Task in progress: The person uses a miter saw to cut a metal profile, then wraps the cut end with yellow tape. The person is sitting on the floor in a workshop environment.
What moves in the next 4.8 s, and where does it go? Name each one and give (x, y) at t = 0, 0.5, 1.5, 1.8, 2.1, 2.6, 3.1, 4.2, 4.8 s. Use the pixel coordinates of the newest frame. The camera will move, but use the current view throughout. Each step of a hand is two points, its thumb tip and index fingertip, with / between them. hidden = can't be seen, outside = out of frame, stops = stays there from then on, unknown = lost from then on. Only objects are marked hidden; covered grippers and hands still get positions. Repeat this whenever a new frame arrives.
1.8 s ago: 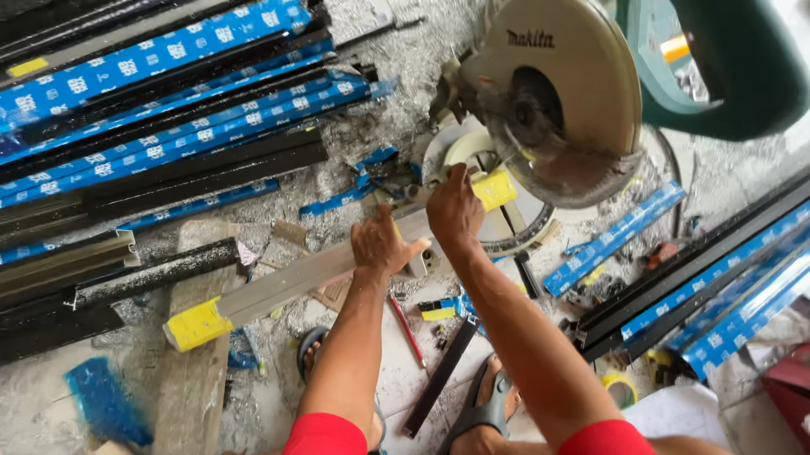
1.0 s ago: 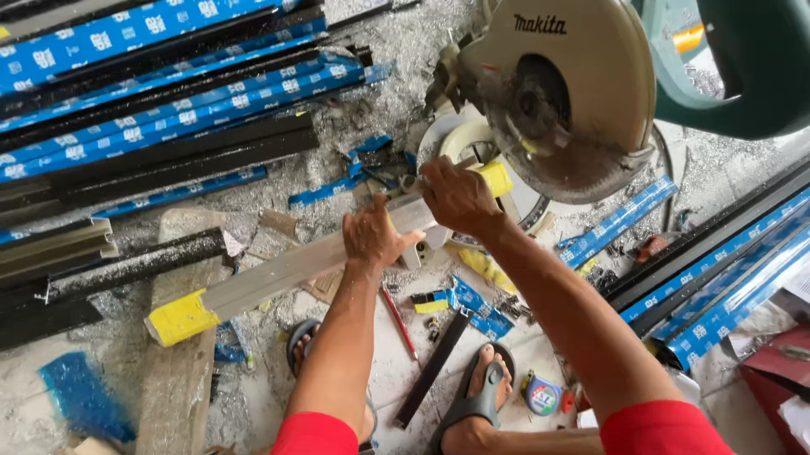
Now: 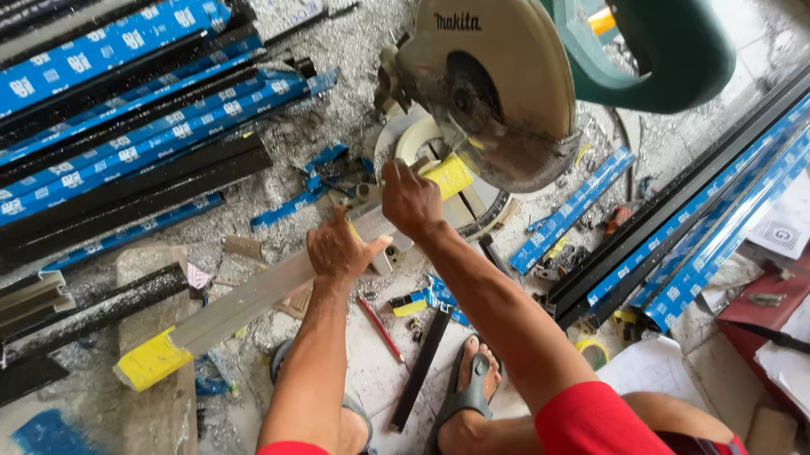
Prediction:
Makita miter saw with teal handle: (513, 86) (513, 86) (502, 147) (506, 146) (511, 132) (502, 143) stops
left hand: (392, 249)/(345, 214) (394, 245)/(344, 215) (391, 241)/(338, 216) (390, 240)/(337, 216) (393, 233)/(328, 208) (390, 239)/(335, 216) stops
right hand: (387, 186)/(383, 179) (406, 151)/(410, 130) (621, 143)/(568, 169) (616, 145)/(566, 176) (628, 98)/(579, 119) (609, 144)/(568, 166) (592, 149)/(564, 161) (591, 151)/(560, 159) (599, 156)/(565, 161)

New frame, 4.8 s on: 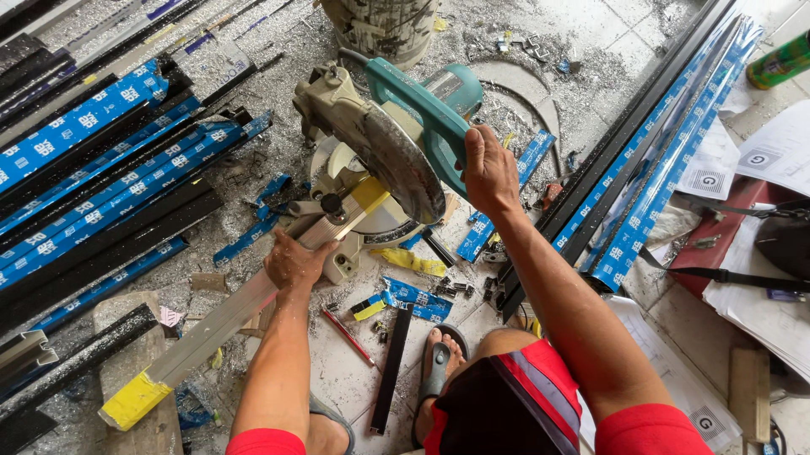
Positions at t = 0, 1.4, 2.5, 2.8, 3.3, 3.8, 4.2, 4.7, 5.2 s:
right hand: (471, 140)/(459, 151) (476, 143)/(462, 157) (477, 149)/(464, 160) (477, 150)/(463, 159) (477, 151)/(464, 159) (477, 153)/(464, 162) stops

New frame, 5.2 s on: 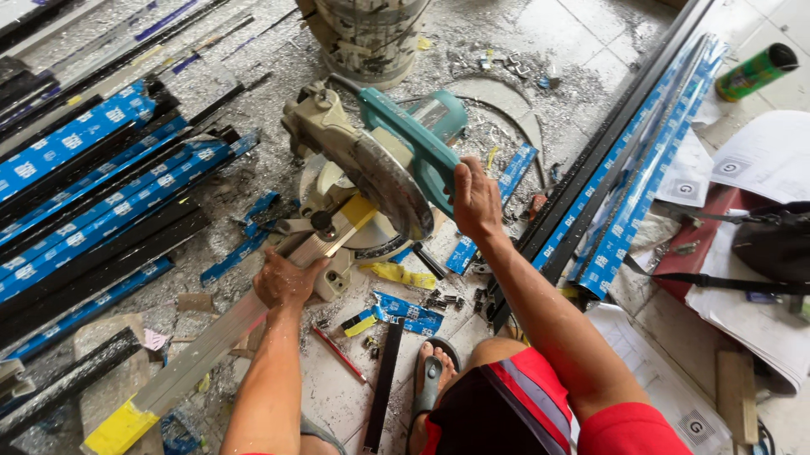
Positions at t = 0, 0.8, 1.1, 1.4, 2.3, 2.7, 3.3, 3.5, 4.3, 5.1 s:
silver metal profile with yellow tape: (233, 325) (234, 323) (231, 326) (232, 327) (239, 319) (240, 318) (242, 316) (242, 316) (254, 302) (249, 309)
Makita miter saw with teal handle: (380, 164) (379, 164) (379, 166) (375, 171) (365, 113) stops
small metal offcut with yellow tape: hidden hidden hidden hidden hidden hidden (402, 271) (383, 304) stops
left hand: (327, 268)/(277, 262) (324, 268)/(276, 262) (324, 267)/(276, 262) (324, 266)/(275, 262) (330, 272)/(276, 258) (326, 273)/(279, 261) (325, 273)/(279, 260) (312, 280)/(269, 261) (294, 279)/(268, 285) (296, 287)/(273, 295)
right hand: (460, 174)/(451, 182) (457, 177)/(446, 182) (458, 182)/(446, 186) (459, 193)/(447, 191) (464, 101)/(464, 95) (387, 189)/(397, 171) (405, 298)/(408, 254) (375, 292)/(374, 258) (305, 238)/(311, 232) (301, 240)/(315, 223)

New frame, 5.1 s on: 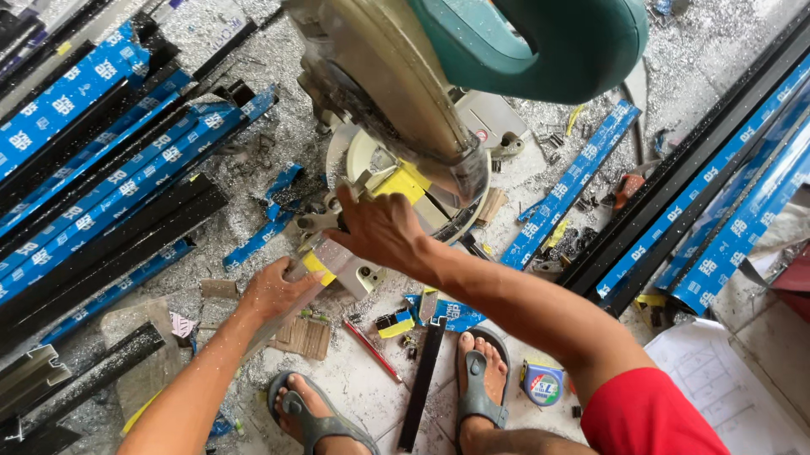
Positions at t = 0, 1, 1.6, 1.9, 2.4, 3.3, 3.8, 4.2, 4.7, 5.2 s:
silver metal profile with yellow tape: (277, 301) (294, 295) (295, 295) (294, 295) (289, 295) (287, 304) (270, 314) (295, 299) (274, 315) (285, 300)
left hand: (328, 279)/(304, 281) (334, 265)/(316, 274) (336, 260)/(297, 251) (335, 263)/(299, 249) (328, 260)/(311, 265) (242, 249)/(229, 250) (265, 268)/(259, 262) (306, 261)/(319, 259) (351, 268)/(300, 246) (324, 265)/(288, 247)
right hand: (331, 238)/(348, 214) (340, 249)/(334, 257) (334, 234)/(324, 238) (307, 265)/(312, 254) (342, 229)/(326, 221) (367, 246)/(336, 227) (366, 245)/(351, 225) (361, 243)/(356, 226) (343, 241)/(343, 227) (329, 239)/(344, 207)

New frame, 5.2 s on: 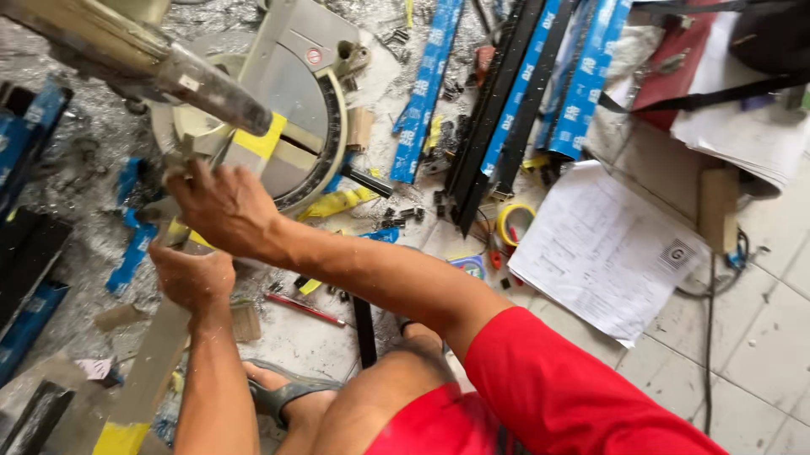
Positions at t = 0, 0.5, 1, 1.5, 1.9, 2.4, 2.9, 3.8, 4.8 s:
silver metal profile with yellow tape: (181, 297) (178, 311) (173, 310) (179, 312) (177, 310) (174, 307) (173, 313) (172, 308) (179, 303)
Makita miter saw with teal handle: (190, 76) (190, 76) (190, 76) (190, 76) (190, 76) (190, 76) (190, 76) (190, 76) outside
left hand: (211, 248)/(156, 244) (247, 241)/(171, 247) (247, 239)/(172, 244) (249, 238)/(173, 243) (246, 239)/(174, 244) (242, 239)/(173, 244) (238, 243)/(172, 244) (242, 238)/(175, 244) (253, 223)/(181, 240)
right hand: (179, 218)/(175, 178) (198, 220)/(188, 184) (221, 193)/(205, 190) (220, 202)/(215, 186) (216, 206)/(201, 189) (201, 213)/(173, 184) (185, 196)/(182, 185) (192, 198)/(178, 189) outside

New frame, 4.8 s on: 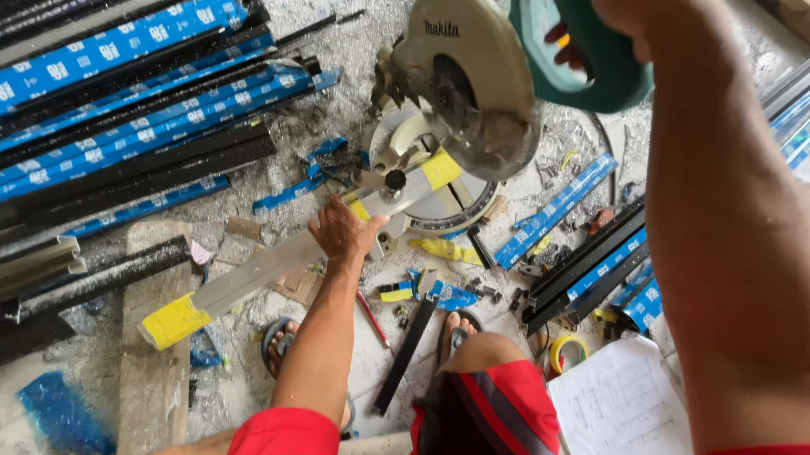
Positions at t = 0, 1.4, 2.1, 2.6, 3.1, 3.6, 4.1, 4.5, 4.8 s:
Makita miter saw with teal handle: (487, 82) (481, 141) stops
right hand: outside/(576, 28) (580, 150)/(549, 177) (582, 151)/(551, 176) (583, 154)/(552, 174) (584, 154)/(552, 174) (580, 157)/(552, 179) stops

